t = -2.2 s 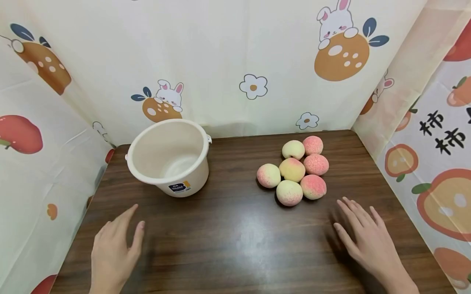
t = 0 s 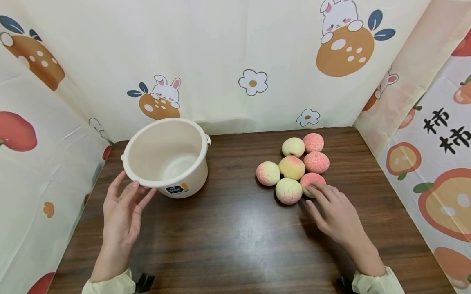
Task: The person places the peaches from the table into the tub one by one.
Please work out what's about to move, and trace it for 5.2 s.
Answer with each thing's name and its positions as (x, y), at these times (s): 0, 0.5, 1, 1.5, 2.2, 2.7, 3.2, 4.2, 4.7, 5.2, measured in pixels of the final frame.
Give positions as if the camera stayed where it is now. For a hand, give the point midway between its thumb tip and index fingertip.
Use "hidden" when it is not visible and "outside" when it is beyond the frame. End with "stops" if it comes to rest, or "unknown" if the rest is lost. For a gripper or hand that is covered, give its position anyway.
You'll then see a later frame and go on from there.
white plastic tub: (167, 158) (169, 164) (172, 171) (182, 176) stops
pale speckled peach: (288, 191) (288, 191) (288, 191) (288, 191) (287, 191) (287, 190) (281, 183) (245, 156) (215, 150) (190, 156)
left hand: (128, 176) (127, 183) (128, 187) (135, 190) (132, 191) (136, 189) stops
right hand: (309, 196) (299, 193) (293, 193) (285, 194) (279, 195) (278, 195) (277, 187) (244, 163) (209, 157) (184, 163)

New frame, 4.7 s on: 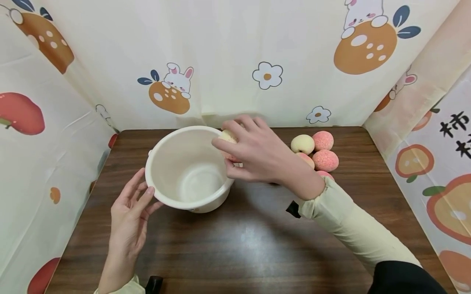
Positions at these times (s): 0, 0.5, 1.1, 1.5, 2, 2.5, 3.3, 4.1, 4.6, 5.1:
pale speckled peach: (233, 145) (206, 150) (196, 161) (198, 167) (208, 172) (213, 174) (213, 180) stops
right hand: (226, 152) (200, 157) (191, 167) (192, 173) (203, 175) (209, 179) (206, 185) (200, 169) (208, 156) (239, 151)

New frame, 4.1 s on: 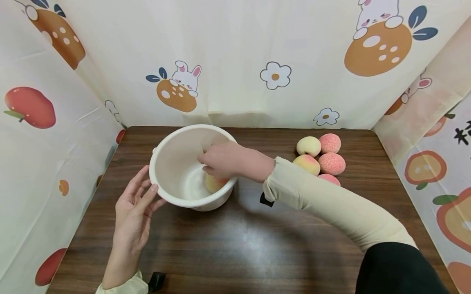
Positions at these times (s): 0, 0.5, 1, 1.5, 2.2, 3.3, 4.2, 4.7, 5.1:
pink and cream peach: hidden (281, 170) (281, 170) (281, 170) (281, 170) (278, 170) (268, 150) (255, 133) (239, 124)
right hand: (205, 168) (213, 155) (244, 151) (266, 157) (275, 164) (270, 167) (260, 148) (251, 136) (236, 127)

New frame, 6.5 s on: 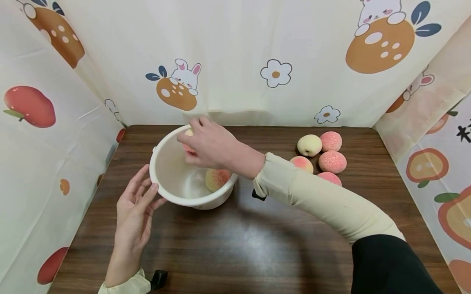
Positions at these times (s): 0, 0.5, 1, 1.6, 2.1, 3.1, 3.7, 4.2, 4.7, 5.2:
pink and cream peach: (194, 143) (200, 155) (204, 159) (200, 167) stops
right hand: (186, 148) (194, 161) (202, 163) (204, 165) (202, 163) (220, 139) (251, 141) (269, 148) (274, 157) (282, 162)

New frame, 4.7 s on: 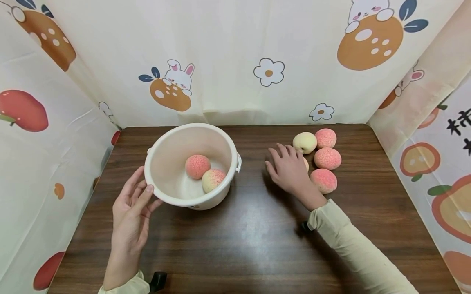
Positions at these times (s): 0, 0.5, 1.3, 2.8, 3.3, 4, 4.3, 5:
yellow peach with red blush: (297, 167) hidden hidden (262, 142) (238, 130) (206, 124) (197, 131) (203, 148)
right hand: (269, 155) (277, 160) (287, 165) (254, 145) (228, 131) (198, 129) (188, 135) (193, 153)

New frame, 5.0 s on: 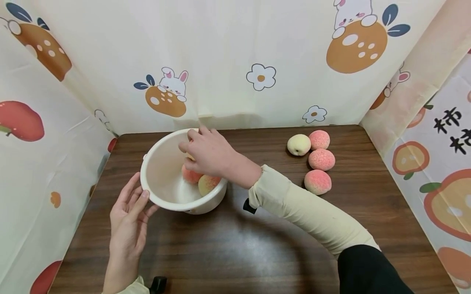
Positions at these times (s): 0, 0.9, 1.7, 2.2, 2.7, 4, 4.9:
yellow peach with red blush: (197, 152) (206, 167) (209, 169) stops
right hand: (188, 157) (200, 179) (199, 169) (195, 160) (210, 150) (279, 160) (310, 173)

